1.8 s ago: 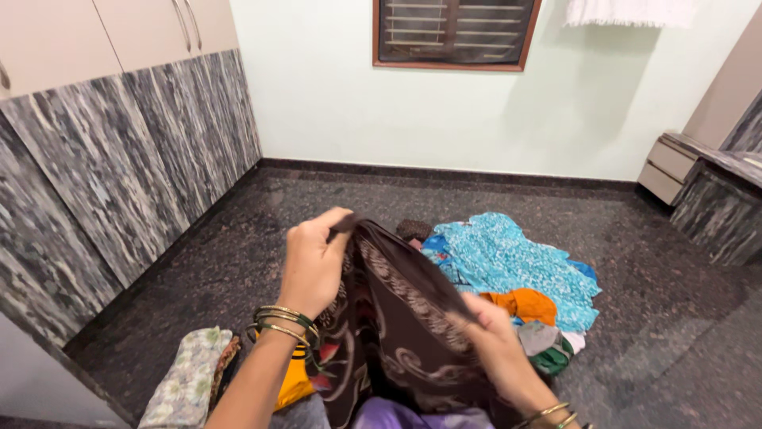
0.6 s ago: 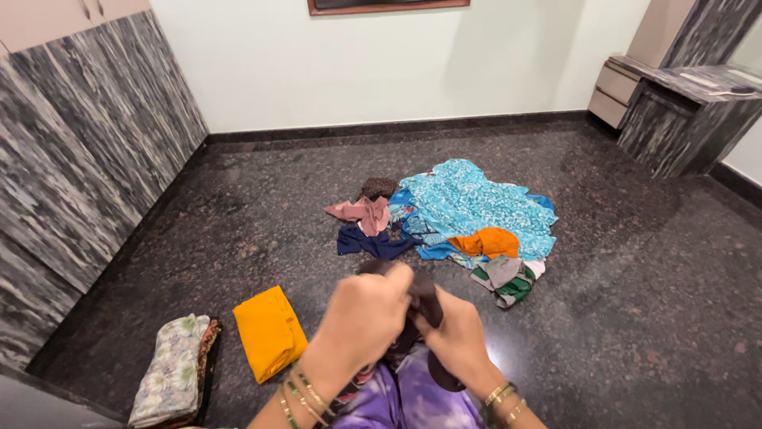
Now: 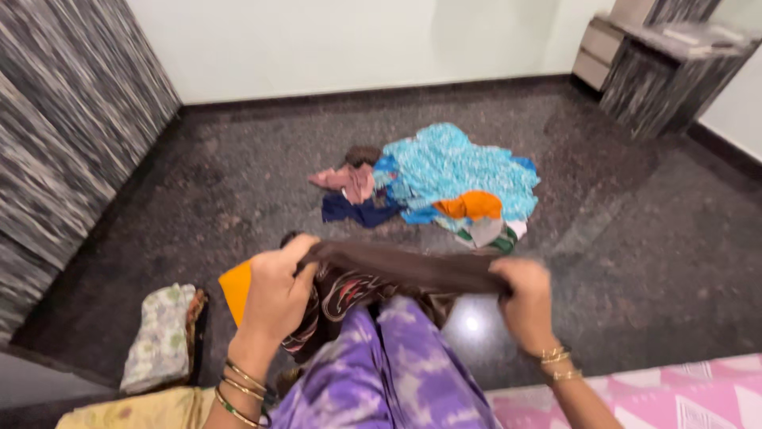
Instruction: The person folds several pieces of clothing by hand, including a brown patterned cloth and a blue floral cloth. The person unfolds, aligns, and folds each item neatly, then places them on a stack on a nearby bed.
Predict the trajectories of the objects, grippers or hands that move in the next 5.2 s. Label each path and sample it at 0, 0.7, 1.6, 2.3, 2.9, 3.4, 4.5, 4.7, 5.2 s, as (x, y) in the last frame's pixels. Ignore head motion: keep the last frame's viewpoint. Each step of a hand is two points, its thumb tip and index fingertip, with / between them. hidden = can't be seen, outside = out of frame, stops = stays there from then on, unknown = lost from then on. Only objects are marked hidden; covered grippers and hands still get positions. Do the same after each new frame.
brown patterned cloth: (375, 280) (369, 312) (381, 315) (383, 322) (383, 320) (385, 321) stops
left hand: (313, 262)/(320, 244) (303, 268)/(303, 271) (303, 322)/(314, 320) (324, 315)/(328, 325) (331, 312)/(343, 310) (330, 312)/(335, 321) (331, 311)/(331, 319) (332, 312)/(333, 319) (332, 320)/(335, 322)
right hand: (507, 286)/(495, 268) (470, 362)/(459, 344) (484, 332)/(471, 321) (483, 336)/(475, 330) (474, 342)/(474, 328) (468, 340)/(475, 334) (496, 338)/(490, 327) (493, 345)/(482, 330) (491, 341)/(488, 331)

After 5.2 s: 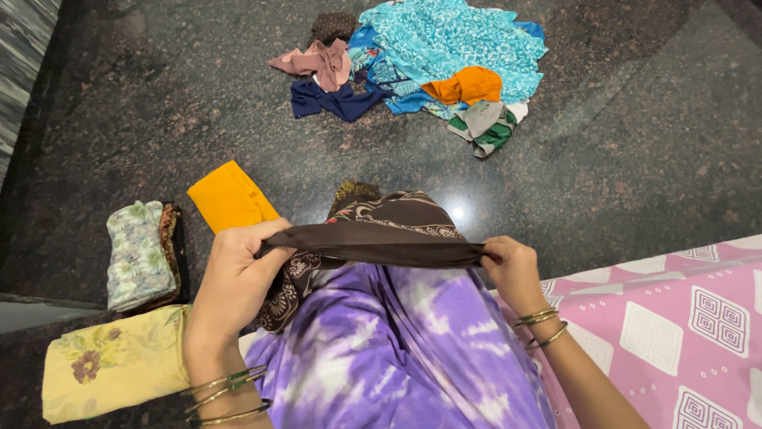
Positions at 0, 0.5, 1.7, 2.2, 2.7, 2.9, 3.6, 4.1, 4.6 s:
brown patterned cloth: (369, 240) (372, 240) (373, 241) (376, 244) (370, 237) (375, 230) (352, 186) (301, 115) (290, 113)
left hand: (290, 249)/(294, 250) (296, 247)/(298, 253) (297, 249)/(305, 250) (298, 250)/(300, 257) (294, 253)/(294, 259) (296, 265)/(293, 263) (226, 109)/(216, 110) outside outside
right hand: (483, 257)/(482, 246) (488, 253)/(488, 244) (478, 272)/(476, 266) (474, 271)/(473, 266) (499, 245)/(504, 241) (527, 223)/(533, 218) (552, 106)/(560, 106) outside (543, 30)/(538, 20)

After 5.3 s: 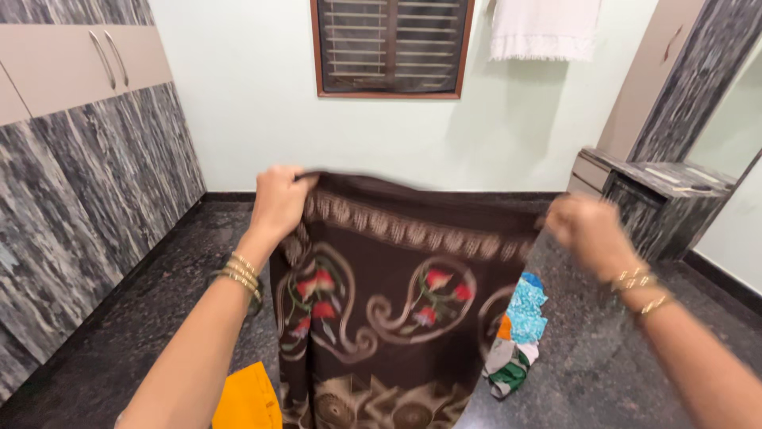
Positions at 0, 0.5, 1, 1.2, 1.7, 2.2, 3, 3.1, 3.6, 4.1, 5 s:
brown patterned cloth: (387, 304) (378, 313) (404, 349) (408, 361) (414, 368) (440, 389) outside outside outside outside outside
left hand: (315, 175)/(314, 176) (312, 203)/(306, 209) (326, 272)/(321, 283) (333, 265)/(318, 274) (374, 314)/(368, 314) (395, 257)/(381, 270) (364, 412)/(392, 414) (374, 423)/(388, 420) outside/(404, 427) outside outside
right hand: (549, 221)/(557, 225) (543, 267)/(552, 266) (618, 288)/(624, 283) (595, 301)/(598, 286) (600, 311)/(611, 310) (595, 263)/(605, 259) outside outside outside outside outside

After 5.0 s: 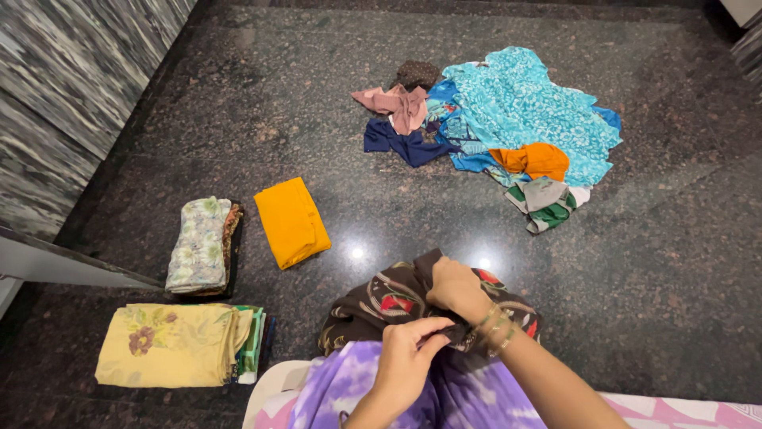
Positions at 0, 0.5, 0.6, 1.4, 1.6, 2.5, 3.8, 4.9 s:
brown patterned cloth: (411, 304) (432, 294) (437, 291) (439, 292) (438, 295) (446, 311) (506, 91) (500, 112)
left hand: (444, 337)/(448, 323) (357, 292)/(367, 284) (371, 299)/(383, 294) (401, 297)/(415, 296) (400, 304)/(413, 303) (406, 365)/(421, 362) outside outside
right hand: (436, 292)/(444, 276) (511, 268)/(523, 246) (511, 301)/(519, 282) (489, 321)/(488, 309) (489, 319)/(487, 303) (548, 306)/(547, 296) outside outside

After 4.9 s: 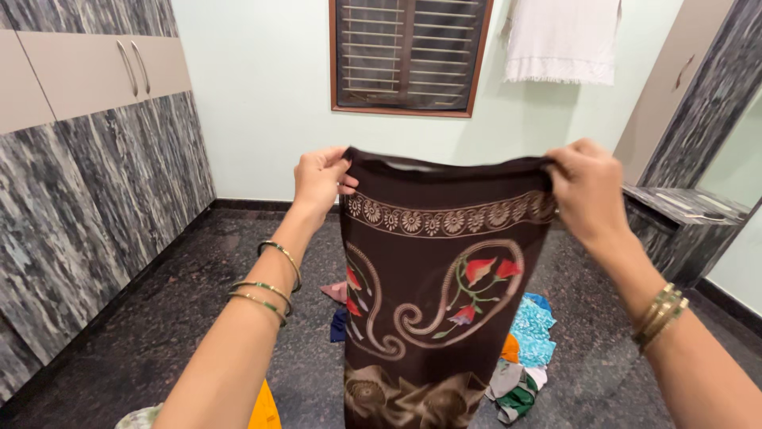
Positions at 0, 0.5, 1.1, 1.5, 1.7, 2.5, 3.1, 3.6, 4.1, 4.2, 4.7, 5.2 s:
brown patterned cloth: (435, 292) (434, 288) (425, 326) (440, 380) (420, 403) (427, 321) (427, 303) (433, 296) (445, 287) (439, 314) (405, 320) (393, 293)
left hand: (347, 160)/(353, 151) (351, 158)/(357, 148) (317, 225)/(329, 211) (331, 299)/(350, 302) (333, 396)/(380, 416) (378, 266)/(385, 256) (383, 246)/(388, 231) (377, 236)/(381, 227) (378, 201)/(388, 202) (397, 227)/(404, 228) (341, 221)/(344, 230) (327, 196)/(334, 198)
right hand: (549, 162)/(548, 157) (548, 159)/(548, 150) (569, 237)/(567, 228) (531, 376)/(546, 311) (497, 396)/(458, 415) (511, 285)/(507, 269) (505, 251)/(500, 249) (510, 242)/(516, 246) (540, 238)/(537, 214) (522, 242)/(521, 238) (470, 244)/(467, 260) (484, 225)/(476, 215)

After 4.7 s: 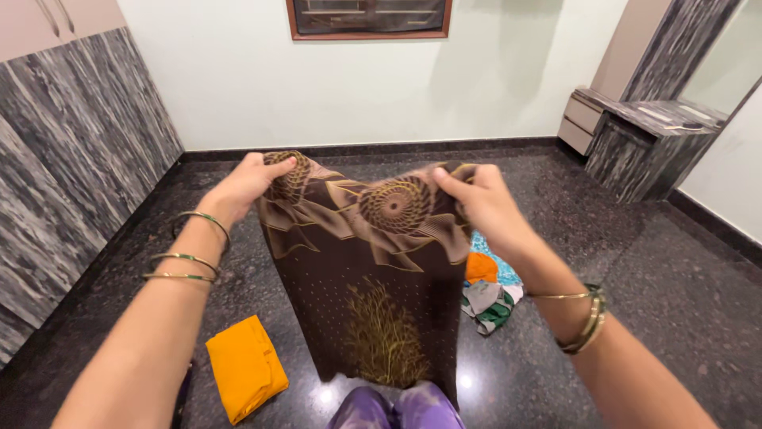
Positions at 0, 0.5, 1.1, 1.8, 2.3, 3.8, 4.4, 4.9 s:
brown patterned cloth: (375, 262) (357, 236) (407, 256) (470, 159) (629, 147) hidden hidden outside
left hand: (293, 160)/(299, 170) (267, 129)/(277, 132) (335, 158)/(340, 170) (433, 108)/(437, 113) (599, 69)/(607, 71) unknown
right hand: (440, 172)/(438, 191) (454, 147)/(444, 136) (486, 165)/(479, 171) (585, 144)/(576, 153) outside unknown

